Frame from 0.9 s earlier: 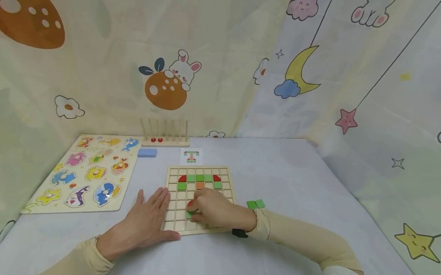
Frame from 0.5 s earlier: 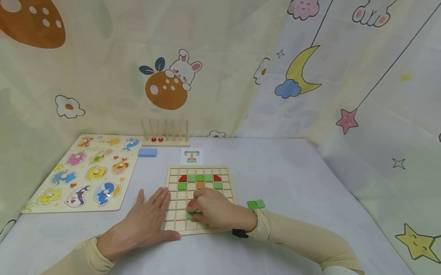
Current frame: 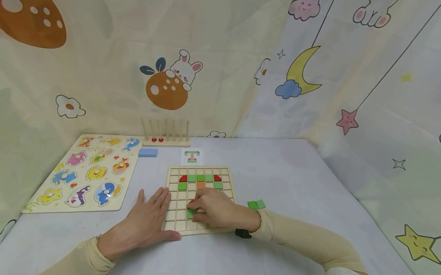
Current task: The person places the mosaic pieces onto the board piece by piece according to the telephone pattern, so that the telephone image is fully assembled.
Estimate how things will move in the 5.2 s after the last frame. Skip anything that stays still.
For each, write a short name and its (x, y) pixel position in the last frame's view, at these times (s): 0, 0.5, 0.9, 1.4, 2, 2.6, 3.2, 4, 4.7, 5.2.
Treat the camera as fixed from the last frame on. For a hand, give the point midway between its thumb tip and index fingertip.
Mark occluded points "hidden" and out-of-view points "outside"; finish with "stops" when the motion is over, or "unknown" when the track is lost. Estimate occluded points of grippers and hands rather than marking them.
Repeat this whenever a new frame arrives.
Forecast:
green square mosaic tile: (253, 205) (252, 204) (252, 203) (253, 206) (248, 204) (213, 213) (201, 212) stops
right hand: (191, 216) (225, 202) (245, 205) (252, 208) (248, 207) (212, 216) (200, 216) (199, 218) (224, 205) (263, 204)

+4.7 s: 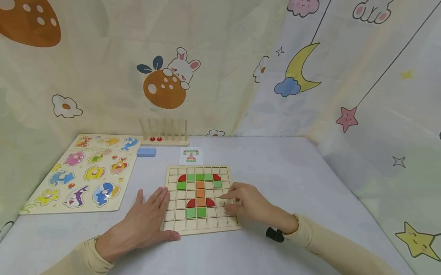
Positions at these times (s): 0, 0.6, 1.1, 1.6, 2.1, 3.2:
green square mosaic tile: (260, 203) (260, 203) (259, 203) (256, 203) (231, 209) hidden
right hand: (223, 205) (262, 203) (260, 205) (257, 206) (231, 211) unknown

